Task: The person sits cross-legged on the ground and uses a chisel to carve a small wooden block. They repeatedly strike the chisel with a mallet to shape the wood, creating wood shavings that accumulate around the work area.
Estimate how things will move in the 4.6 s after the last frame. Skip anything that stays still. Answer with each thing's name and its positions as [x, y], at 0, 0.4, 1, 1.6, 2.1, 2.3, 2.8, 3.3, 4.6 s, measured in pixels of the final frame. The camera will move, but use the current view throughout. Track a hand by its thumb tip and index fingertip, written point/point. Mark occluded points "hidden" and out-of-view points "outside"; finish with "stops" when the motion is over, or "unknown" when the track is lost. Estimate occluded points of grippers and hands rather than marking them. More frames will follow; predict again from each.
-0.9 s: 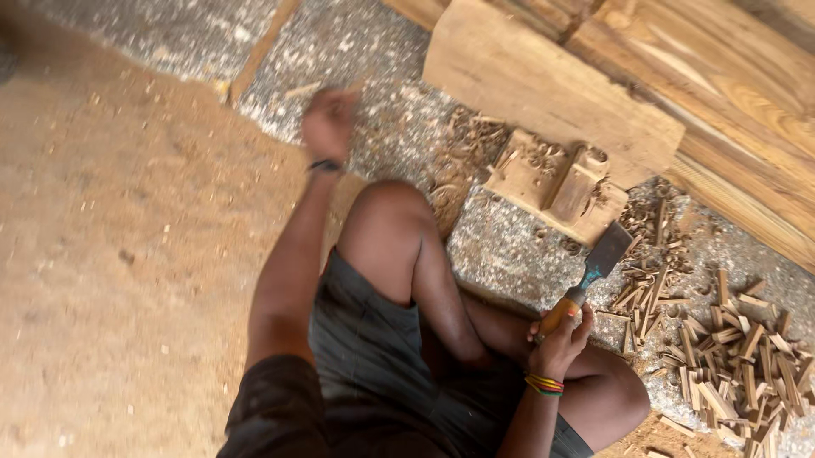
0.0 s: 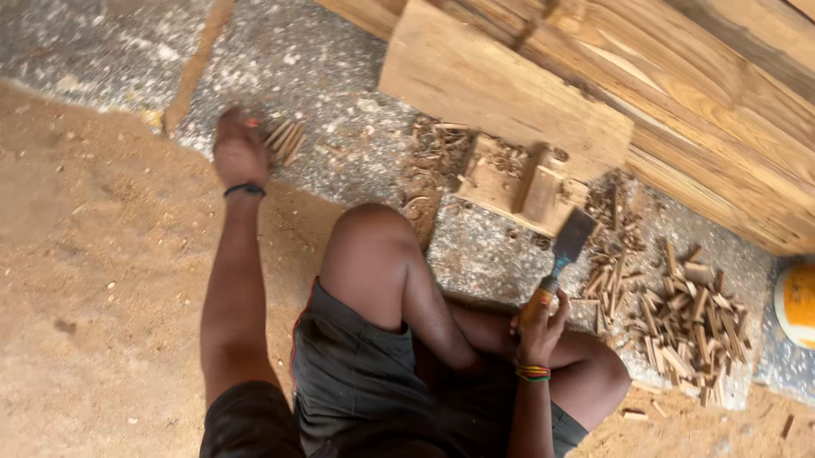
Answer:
wide chisel with wooden handle: [556, 270] [547, 277] [552, 352] [615, 314] [611, 315] [607, 313] [611, 319] [613, 311] [592, 277]
small wooden stick: hidden hidden hidden [716, 328] [716, 328] [716, 328] [719, 353] [731, 342] [578, 197]
small wooden stick: [273, 134] [288, 146] [310, 163] stops
left hand: [254, 121]/[241, 110] [322, 236]/[314, 223] [613, 436]/[616, 386] [715, 387]/[724, 381] [741, 378]/[745, 364] [734, 373]/[741, 359] [750, 378]/[758, 360] [749, 368]/[761, 360] [575, 196]/[600, 194]
right hand: [544, 299]/[556, 289] [536, 318]/[553, 300] [530, 389]/[548, 373] [580, 352]/[601, 342] [570, 371]/[580, 360] [570, 371]/[575, 362] [578, 378]/[578, 372] [580, 368]/[595, 352] [566, 314]/[589, 300]

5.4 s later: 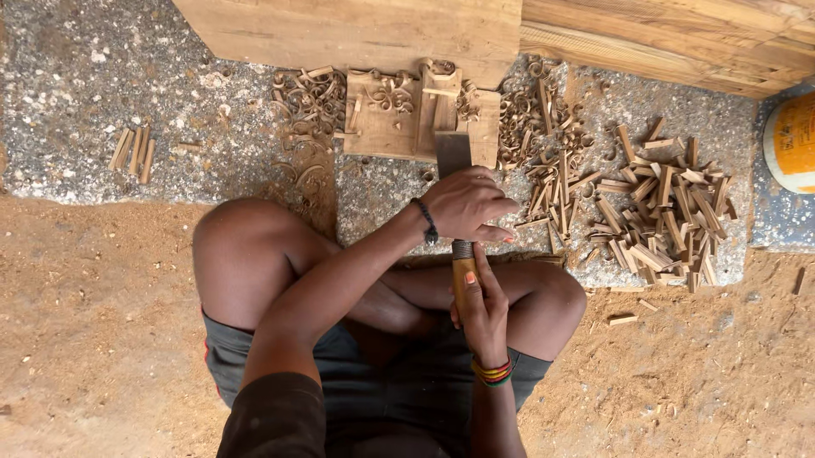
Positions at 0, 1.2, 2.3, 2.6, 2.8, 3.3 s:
wide chisel with wooden handle: [460, 219] [457, 211] [456, 201] [460, 204] [508, 204] [488, 222]
left hand: [510, 242]/[505, 215] [502, 211]/[477, 213] [501, 201]/[488, 198] [497, 200]/[492, 196] [469, 177]/[466, 167] [444, 153]/[438, 133]
right hand: [471, 274]/[477, 245] [466, 261]/[470, 233] [454, 245]/[465, 216] [470, 248]/[477, 218] [503, 254]/[514, 227] [490, 270]/[499, 245]

